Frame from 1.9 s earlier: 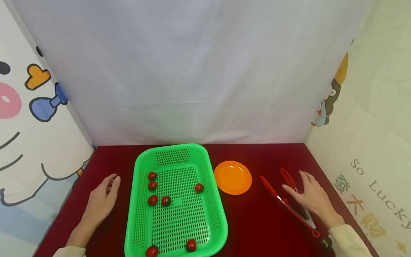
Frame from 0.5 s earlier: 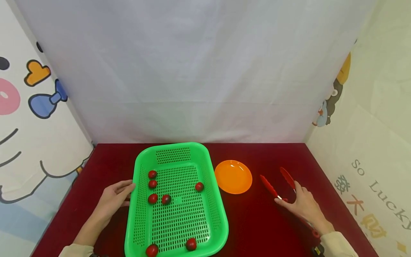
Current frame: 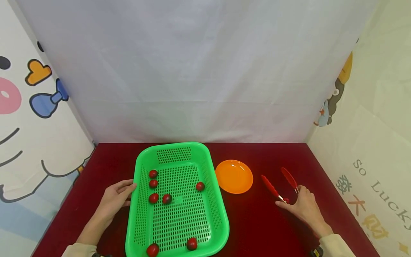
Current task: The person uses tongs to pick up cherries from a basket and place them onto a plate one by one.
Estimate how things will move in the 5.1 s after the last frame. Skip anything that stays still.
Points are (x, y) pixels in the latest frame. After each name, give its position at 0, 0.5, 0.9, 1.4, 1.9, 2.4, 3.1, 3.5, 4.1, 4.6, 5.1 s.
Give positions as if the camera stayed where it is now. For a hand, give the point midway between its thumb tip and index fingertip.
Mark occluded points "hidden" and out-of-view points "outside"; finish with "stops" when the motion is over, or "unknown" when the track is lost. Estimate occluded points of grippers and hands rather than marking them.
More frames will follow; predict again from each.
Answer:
red and steel tongs: (293, 201) (293, 200) (293, 196) (290, 188) (287, 180) (283, 176) (273, 171) (265, 169) (254, 170) (243, 172) (235, 172)
right hand: (281, 192) (281, 192) (281, 189) (278, 178) (275, 172) (270, 169) (260, 166) (254, 165) (242, 166) (233, 168) (225, 171)

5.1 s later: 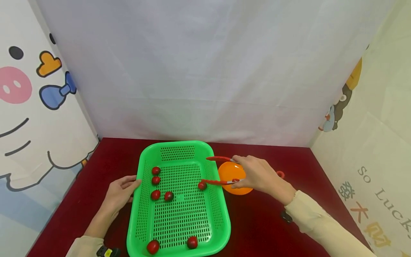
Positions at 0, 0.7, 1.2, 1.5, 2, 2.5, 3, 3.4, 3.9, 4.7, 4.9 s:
red and steel tongs: (238, 173) (227, 177) (223, 178) (222, 179) (220, 179) (219, 178) (220, 179) (222, 177) (224, 174) (236, 170) (240, 170)
red cherry: (202, 186) (202, 186) (202, 186) (202, 186) (202, 186) (203, 185) (201, 183) (199, 178) (196, 170) (207, 157) (211, 156)
right hand: (228, 171) (218, 180) (215, 183) (216, 184) (214, 185) (213, 186) (213, 185) (215, 181) (213, 175) (226, 168) (229, 168)

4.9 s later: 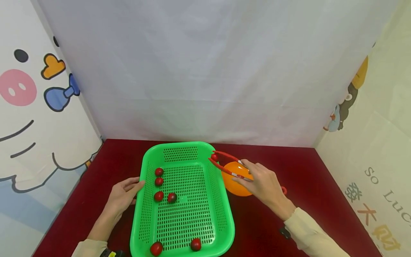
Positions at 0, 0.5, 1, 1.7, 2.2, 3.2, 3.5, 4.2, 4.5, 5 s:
red and steel tongs: (243, 171) (253, 173) (262, 178) (270, 184) (272, 186) (272, 187) (271, 186) (268, 181) (265, 182) (257, 185)
red cherry: (215, 157) (226, 156) (236, 160) (245, 168) (249, 172) (247, 176) stops
right hand: (233, 169) (243, 171) (250, 174) (257, 180) (260, 183) (261, 183) (260, 183) (258, 179) (254, 178) (246, 182)

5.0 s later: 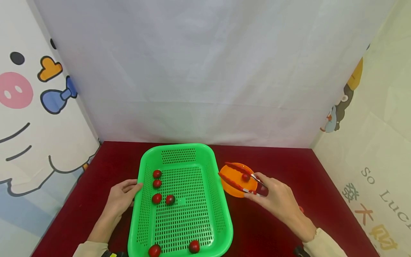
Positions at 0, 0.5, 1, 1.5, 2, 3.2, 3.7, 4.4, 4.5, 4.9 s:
red and steel tongs: (255, 186) (245, 191) (240, 199) (235, 205) (229, 213) (222, 229) (221, 229) (220, 227) (220, 226) (222, 221)
red cherry: (194, 246) (194, 246) (194, 246) (194, 246) (194, 246) (194, 246) (195, 242) (193, 237) (193, 236) (191, 229)
right hand: (244, 183) (235, 188) (230, 196) (226, 204) (220, 212) (213, 228) (213, 229) (213, 227) (214, 226) (213, 220)

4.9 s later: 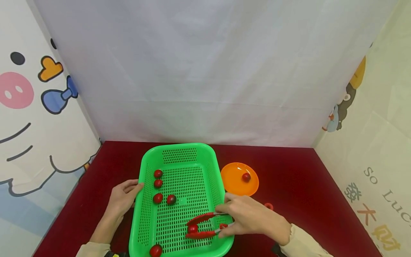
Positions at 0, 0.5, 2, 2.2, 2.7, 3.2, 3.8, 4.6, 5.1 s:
red and steel tongs: (223, 221) (226, 216) (246, 190) (249, 187) (256, 186) (263, 189) (265, 192) (269, 197) (270, 198)
red cherry: (193, 229) (194, 220) (216, 175) (219, 171) (228, 168) (238, 170) (242, 176) (247, 183) (247, 184)
right hand: (214, 220) (217, 214) (237, 187) (240, 185) (246, 183) (254, 185) (257, 189) (259, 193) (259, 195)

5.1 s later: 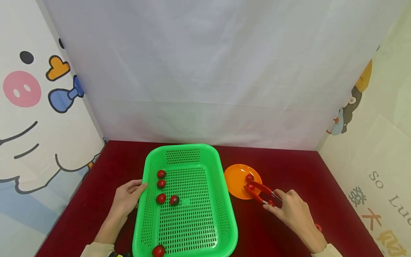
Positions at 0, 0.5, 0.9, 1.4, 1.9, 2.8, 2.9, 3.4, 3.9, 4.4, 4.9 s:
red and steel tongs: (273, 200) (274, 200) (275, 196) (275, 193) (270, 189) (255, 184) (254, 183) (246, 184) (238, 186) (230, 187) (223, 190)
right hand: (262, 197) (264, 197) (266, 194) (265, 189) (261, 184) (247, 179) (245, 179) (237, 182) (229, 186) (221, 186) (213, 189)

